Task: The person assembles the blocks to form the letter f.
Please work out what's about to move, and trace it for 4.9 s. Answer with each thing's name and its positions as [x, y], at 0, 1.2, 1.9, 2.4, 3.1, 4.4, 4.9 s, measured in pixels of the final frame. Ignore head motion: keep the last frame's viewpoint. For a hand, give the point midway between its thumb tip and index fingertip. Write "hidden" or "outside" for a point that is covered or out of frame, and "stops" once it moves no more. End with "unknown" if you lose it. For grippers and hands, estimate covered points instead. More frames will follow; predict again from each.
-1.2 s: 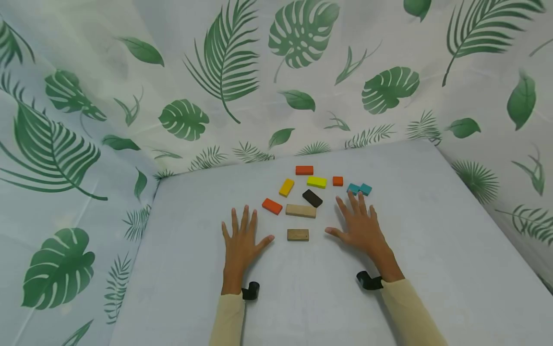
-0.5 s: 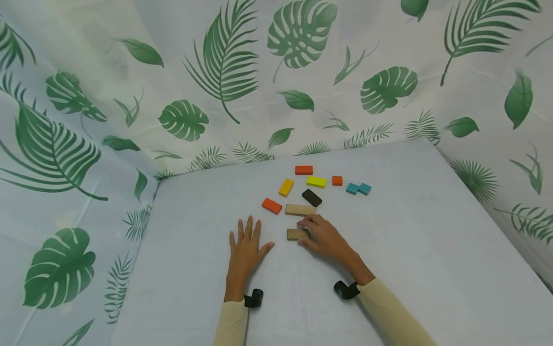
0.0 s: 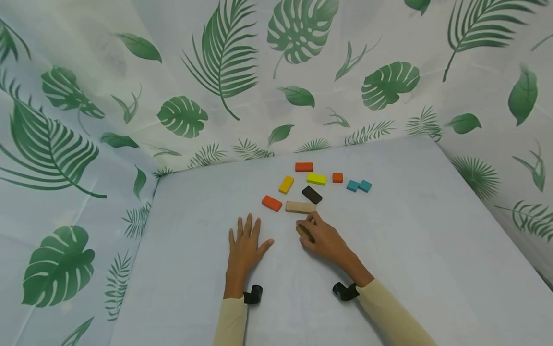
short brown wooden block: [305, 233] [299, 260] [299, 267] stops
right hand: [307, 230] [306, 260] [305, 266] stops

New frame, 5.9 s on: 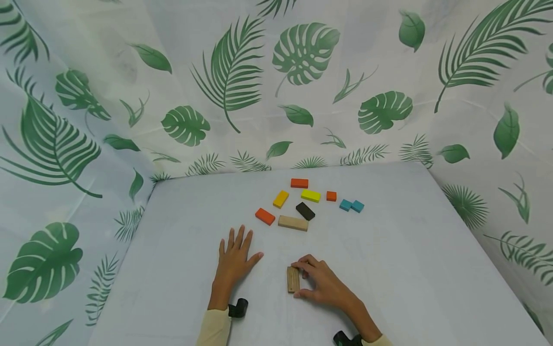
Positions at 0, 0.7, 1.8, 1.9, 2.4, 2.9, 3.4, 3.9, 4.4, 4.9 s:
long light wooden block: [293, 223] [293, 223] [302, 230] [301, 231] [298, 237] [296, 242] [294, 247] stops
left hand: [266, 241] [270, 248] [304, 288] stops
right hand: [300, 279] [311, 236] [305, 230] [307, 230] [304, 236] [303, 239] [301, 244] stops

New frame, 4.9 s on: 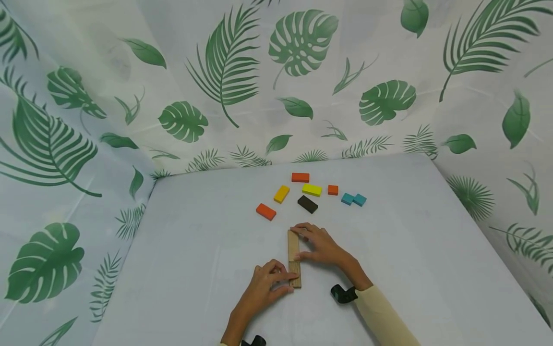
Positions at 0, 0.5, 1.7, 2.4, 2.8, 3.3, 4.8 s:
right hand: [301, 242] [303, 243] [303, 244] [303, 244] [303, 244] [303, 244] [314, 225]

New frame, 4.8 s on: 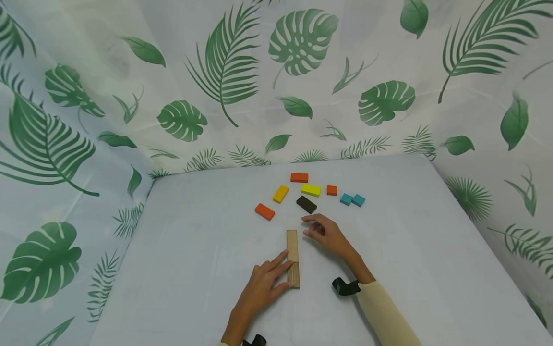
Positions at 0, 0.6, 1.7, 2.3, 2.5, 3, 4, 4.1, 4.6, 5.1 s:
dark brown block: [307, 204] [306, 205] [299, 209] [293, 216] [292, 217] stops
right hand: [313, 225] [314, 206] [307, 209] [302, 213] [302, 214] [300, 216] stops

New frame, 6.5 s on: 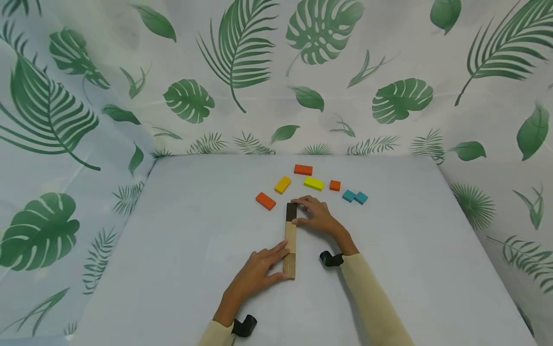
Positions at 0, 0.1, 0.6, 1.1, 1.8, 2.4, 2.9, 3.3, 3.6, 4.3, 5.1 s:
golden yellow block: [283, 185] [283, 185] [283, 185] [283, 185] [283, 185] [283, 185] [283, 185] [283, 185] [286, 189] [297, 187] [313, 206]
right hand: [300, 211] [301, 210] [303, 206] [303, 207] [304, 207] [305, 209] [303, 197] [297, 187] [294, 191] [303, 189] [318, 208]

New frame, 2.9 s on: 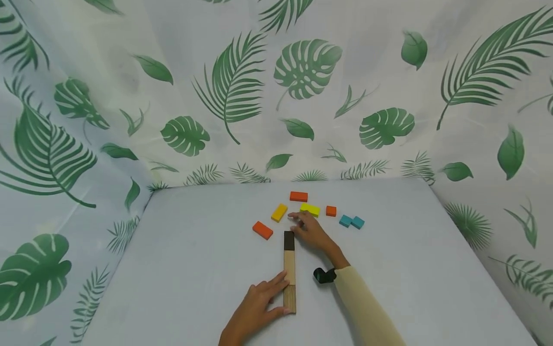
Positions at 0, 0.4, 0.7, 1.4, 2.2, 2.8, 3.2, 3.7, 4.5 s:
golden yellow block: [279, 212] [279, 212] [280, 215] [291, 212] [307, 231] stops
right hand: [299, 221] [292, 211] [290, 215] [298, 213] [314, 232] [311, 236] stops

